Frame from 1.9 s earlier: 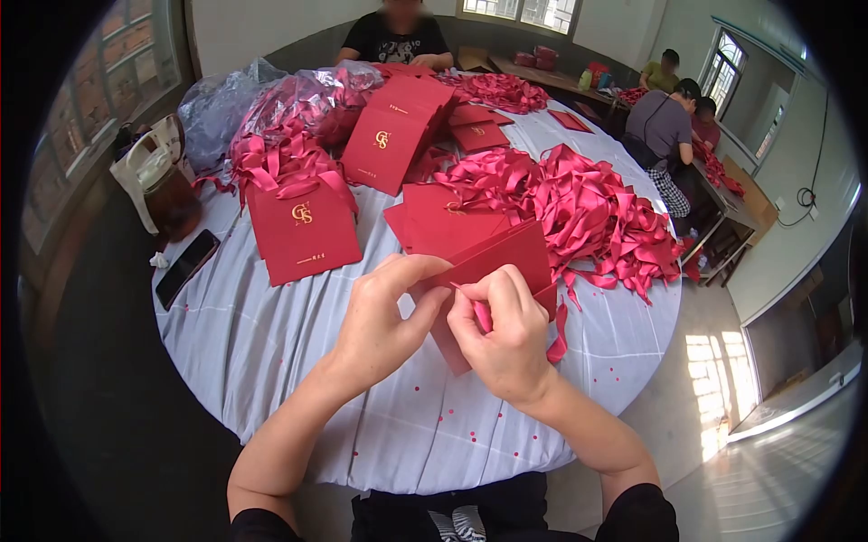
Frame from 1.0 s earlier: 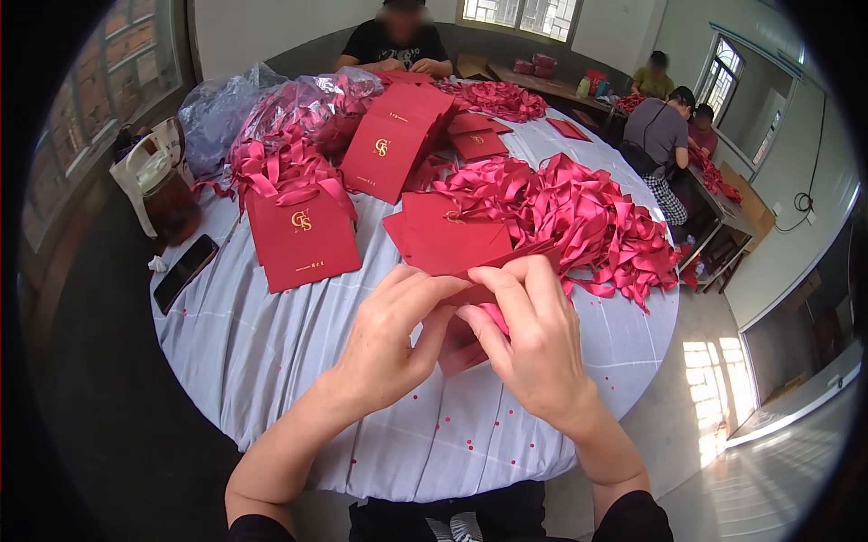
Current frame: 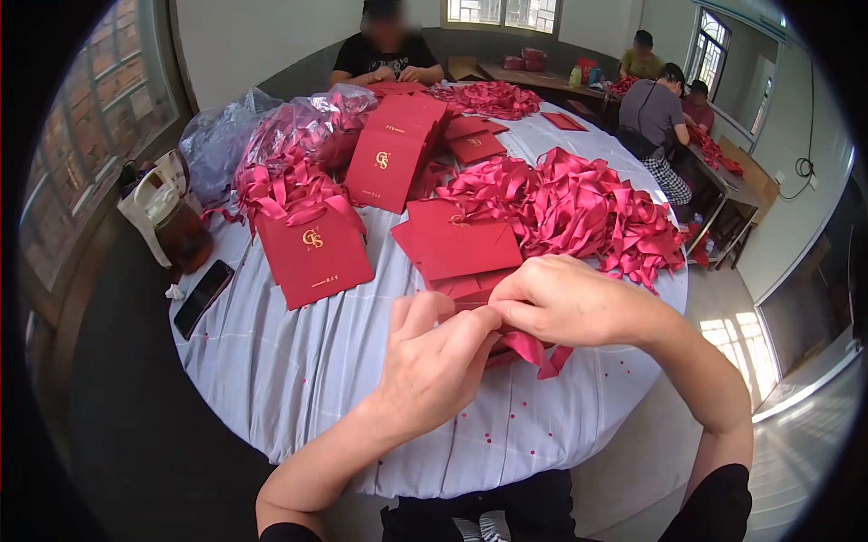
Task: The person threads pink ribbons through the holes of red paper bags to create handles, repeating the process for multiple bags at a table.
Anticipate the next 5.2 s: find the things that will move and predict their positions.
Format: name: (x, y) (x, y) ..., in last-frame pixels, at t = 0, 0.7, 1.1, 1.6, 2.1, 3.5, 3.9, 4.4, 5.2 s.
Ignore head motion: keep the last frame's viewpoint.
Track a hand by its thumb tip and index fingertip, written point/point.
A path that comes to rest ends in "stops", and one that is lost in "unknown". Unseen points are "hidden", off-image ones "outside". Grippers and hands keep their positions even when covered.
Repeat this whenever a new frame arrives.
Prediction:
red paper gift bag: (499, 339) (518, 338) (515, 343) (540, 339) (540, 327) (518, 314) (521, 303) (503, 314) (506, 313)
pink satin ribbon: (537, 355) (538, 369) (532, 379) (541, 341) (546, 343) (583, 292) (533, 348) (520, 329) (521, 332)
left hand: (483, 335)/(495, 320) (494, 349)/(502, 330) (493, 345)/(503, 328) (501, 346)/(524, 324) (496, 341)/(515, 324) (487, 290)/(466, 300) (508, 284)/(513, 274) (500, 270)/(501, 260) (511, 282)/(513, 273)
right hand: (504, 311)/(512, 324) (495, 327)/(506, 337) (505, 313)/(504, 318) (462, 231)/(466, 241) (452, 174)/(445, 183) (666, 254)/(655, 247) (562, 290)/(544, 295) (536, 291)/(527, 307) (536, 292)/(531, 315)

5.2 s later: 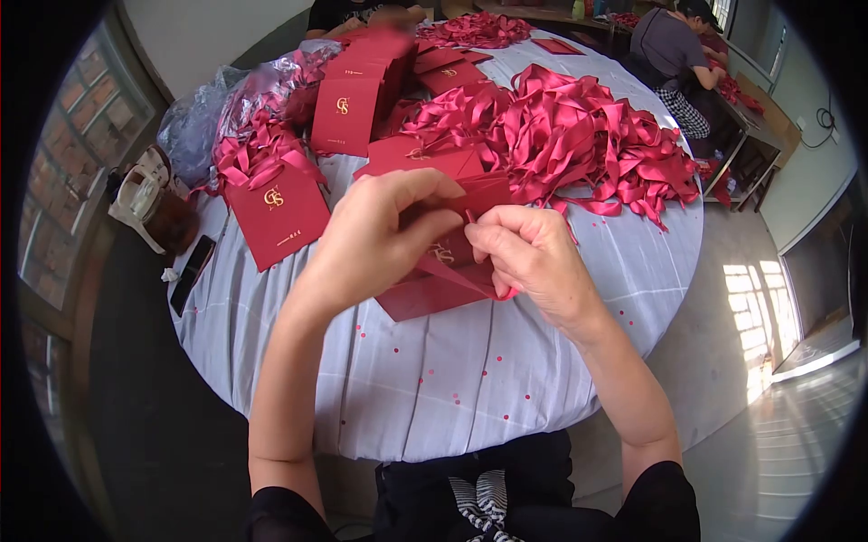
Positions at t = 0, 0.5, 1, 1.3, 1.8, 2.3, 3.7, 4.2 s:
red paper gift bag: (441, 255) (462, 258) (469, 264) (482, 268) (490, 316) (488, 334) (477, 323) (469, 324)
pink satin ribbon: (458, 278) (484, 309) (485, 290) (505, 300) (510, 322) (505, 292) (473, 285) (479, 271)
left hand: (443, 217)/(448, 205) (459, 236)/(474, 206) (456, 239)/(453, 212) (460, 254)/(453, 221) (480, 306)/(474, 296) (475, 291)/(467, 275) (402, 246)/(391, 251) (429, 212)/(418, 218)
right hand: (474, 227)/(473, 256) (482, 221)/(475, 249) (487, 228)/(495, 198) (492, 230)/(494, 222) (500, 250)/(512, 243) (494, 142)/(491, 149) (515, 221)/(502, 229) (505, 233)/(503, 232)

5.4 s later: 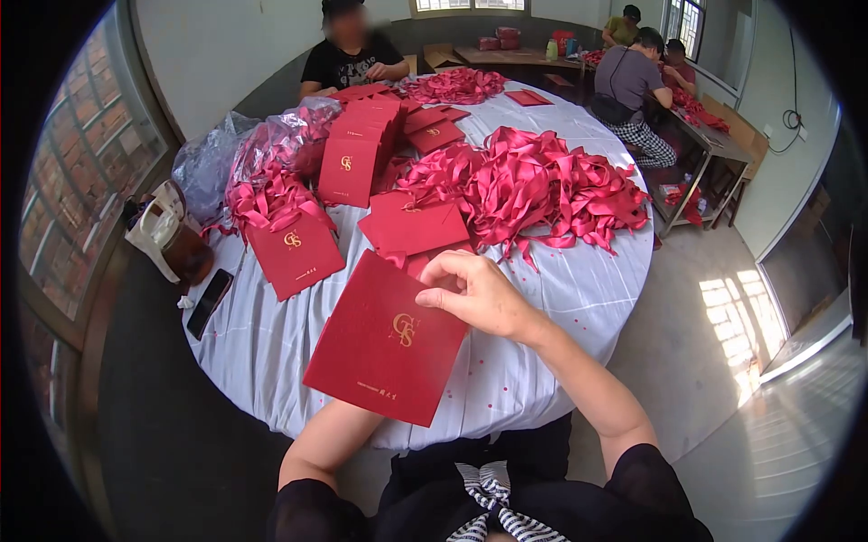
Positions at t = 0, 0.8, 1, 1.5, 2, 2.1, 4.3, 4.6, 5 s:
red paper gift bag: (393, 339) (445, 303) (433, 301) (435, 297) (449, 309) (447, 309) (443, 293) stops
pink satin ribbon: (395, 257) (416, 263) (402, 259) hidden hidden hidden (458, 245) stops
left hand: (424, 300)/(445, 299) (300, 176)/(317, 145) (216, 56)/(236, 21) (414, 290)/(431, 256) (415, 295)/(425, 275) (415, 301)/(422, 288) (387, 282)/(394, 268) stops
right hand: (421, 299)/(426, 285) (463, 281)/(470, 269) (449, 279)/(456, 266) (443, 274)/(446, 260) (481, 289)/(472, 275) (483, 295)/(476, 282) outside outside/(159, 516) outside/(163, 513)

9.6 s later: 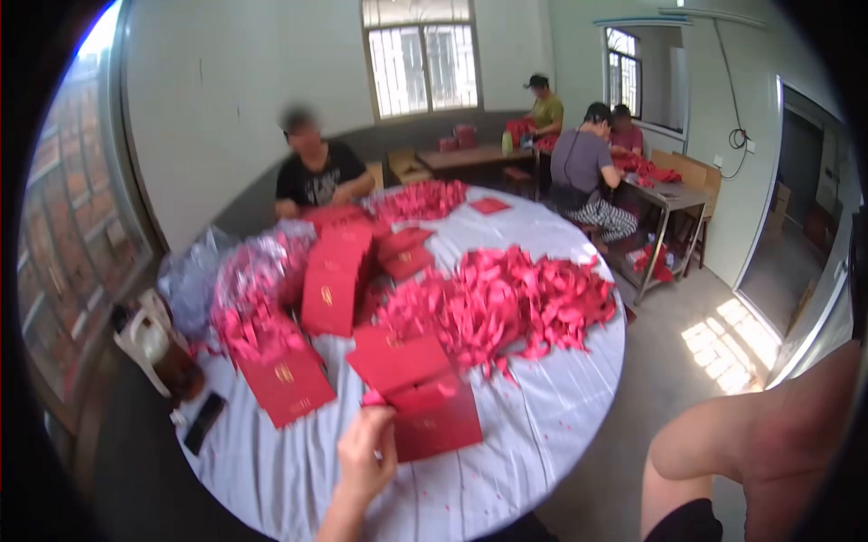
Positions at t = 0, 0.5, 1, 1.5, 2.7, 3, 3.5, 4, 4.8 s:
red paper gift bag: (434, 421) (432, 422) (427, 424) (413, 415) (399, 412) (402, 421) (396, 420) (396, 408) (394, 433)
pink satin ribbon: (445, 389) (447, 387) (444, 384) (417, 372) (401, 365) (402, 366) (404, 367) (407, 367) (360, 409)
pink satin ribbon: hidden hidden hidden hidden (469, 358) (409, 399) (457, 409) (467, 407) (482, 413)
left hand: (385, 428)/(391, 415) (388, 429)/(390, 414) (382, 427)/(386, 413) (365, 424)/(371, 407) (351, 409)/(357, 393) (358, 408)/(364, 391) (355, 410)/(362, 393) (369, 419)/(372, 404) (380, 436)/(389, 417)
right hand: (788, 423)/(829, 378) (773, 391)/(807, 357) (747, 366)/(776, 316) (709, 371)/(734, 326) (472, 361)/(469, 356) (398, 390)/(392, 380) (379, 412)/(387, 409) (390, 421)/(401, 420) (397, 423)/(405, 411)

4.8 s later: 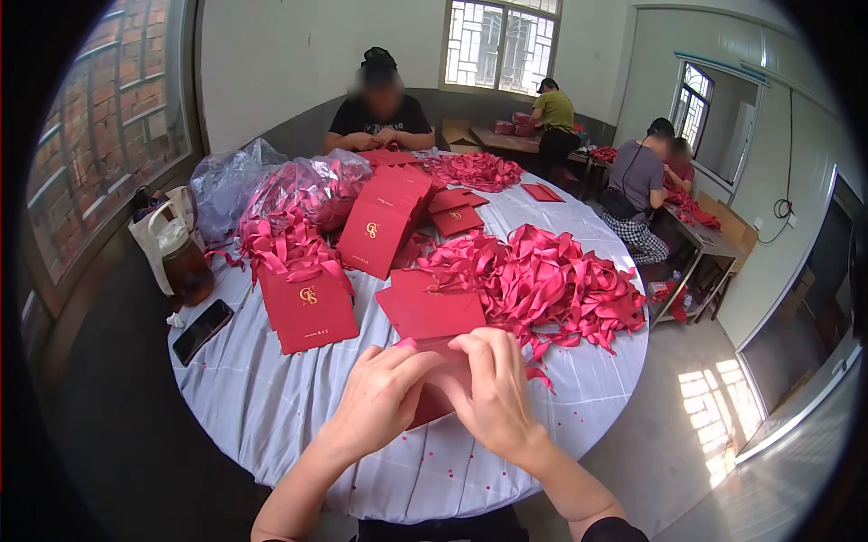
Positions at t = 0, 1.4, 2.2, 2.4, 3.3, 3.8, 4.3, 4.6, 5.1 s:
red paper gift bag: (437, 379) (475, 390) (482, 382) (479, 383) (472, 373) (483, 375) (477, 387) (468, 399) (479, 397)
pink satin ribbon: (406, 346) (420, 357) (415, 365) (437, 348) (497, 337) (506, 339) (497, 340) stops
pink satin ribbon: (537, 375) (479, 393) (473, 404) (477, 402) (495, 395) (526, 399) (495, 418) (477, 419) (485, 414)
left hand: (419, 380)/(437, 361) (441, 393)/(434, 383) (441, 397)/(449, 381) (439, 393)/(445, 378) (437, 370)/(434, 367) (470, 364)/(469, 355) (465, 360)/(474, 351) (459, 362)/(464, 353) (471, 370)/(473, 360)
right hand: (443, 369)/(457, 357) (428, 336)/(430, 336) (385, 290)/(384, 294) (413, 287)/(415, 281) (549, 417)/(548, 412) (591, 412)/(591, 404) (516, 389)/(504, 388) (496, 381)/(493, 387) (496, 379)/(505, 388)

